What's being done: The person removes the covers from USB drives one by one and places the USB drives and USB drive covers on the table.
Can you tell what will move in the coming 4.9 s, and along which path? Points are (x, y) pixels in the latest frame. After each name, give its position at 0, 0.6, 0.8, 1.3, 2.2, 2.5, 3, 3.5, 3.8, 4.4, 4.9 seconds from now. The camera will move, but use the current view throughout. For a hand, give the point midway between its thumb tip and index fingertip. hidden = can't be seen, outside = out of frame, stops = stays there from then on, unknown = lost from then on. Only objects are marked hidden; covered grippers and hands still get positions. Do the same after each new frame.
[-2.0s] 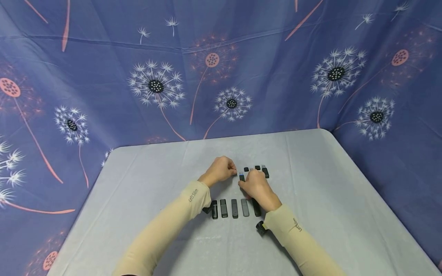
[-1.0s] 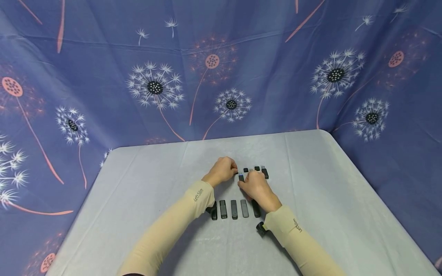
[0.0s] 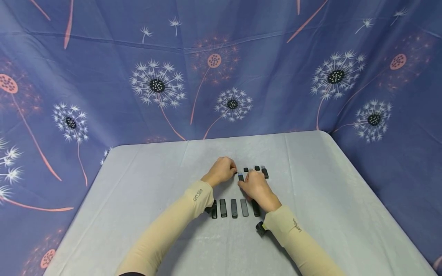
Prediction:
left hand: (241, 171) (242, 171) (242, 171) (242, 170) (235, 172) (229, 177) (222, 184) (218, 188) (217, 192) (218, 200) (218, 201)
right hand: (246, 187) (246, 187) (246, 187) (246, 186) (254, 182) (258, 183) (258, 187) (245, 193) (235, 201) (218, 213) (218, 218)

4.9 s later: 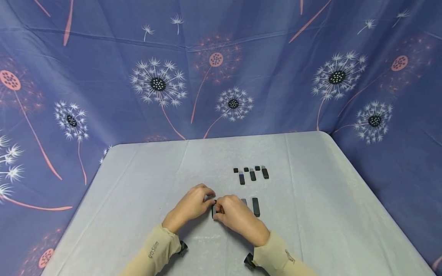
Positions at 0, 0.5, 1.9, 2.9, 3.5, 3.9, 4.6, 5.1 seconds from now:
black USB drive with silver trim: (214, 211) (214, 210) (217, 201) (222, 198) stops
small black USB cap: (215, 202) (215, 201) (212, 196) (214, 192) stops
right hand: (219, 218) (220, 218) (218, 204) (221, 204) stops

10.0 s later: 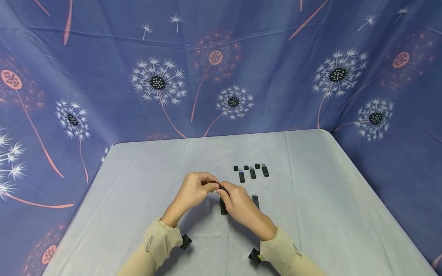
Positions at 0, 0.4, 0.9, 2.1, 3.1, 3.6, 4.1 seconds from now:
black USB drive with silver trim: (224, 189) (222, 186) (223, 187) (223, 185) (230, 182) (231, 180) (231, 176)
left hand: (223, 186) (221, 181) (224, 183) (219, 178) (219, 172) stops
right hand: (219, 191) (221, 190) (223, 191) (227, 189) (234, 183) (235, 181) (235, 177)

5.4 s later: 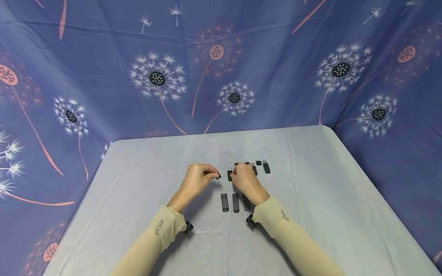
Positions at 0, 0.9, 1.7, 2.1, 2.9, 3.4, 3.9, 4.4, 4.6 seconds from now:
small black USB cap: (218, 176) (219, 174) (220, 174) (223, 170) stops
left hand: (223, 175) (223, 173) (225, 172) (228, 168) stops
right hand: (236, 178) (235, 181) (237, 181) (239, 181) (249, 179) stops

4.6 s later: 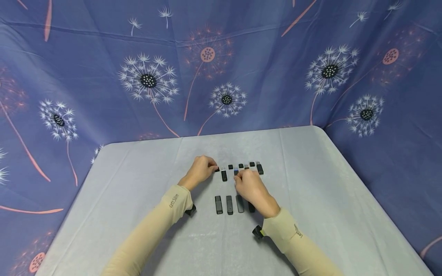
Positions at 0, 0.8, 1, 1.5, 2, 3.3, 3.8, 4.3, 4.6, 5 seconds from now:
left hand: (222, 168) (221, 167) (220, 170) (220, 183) (221, 193) (222, 197) stops
right hand: (242, 182) (240, 186) (237, 189) (237, 198) (235, 204) (222, 212) stops

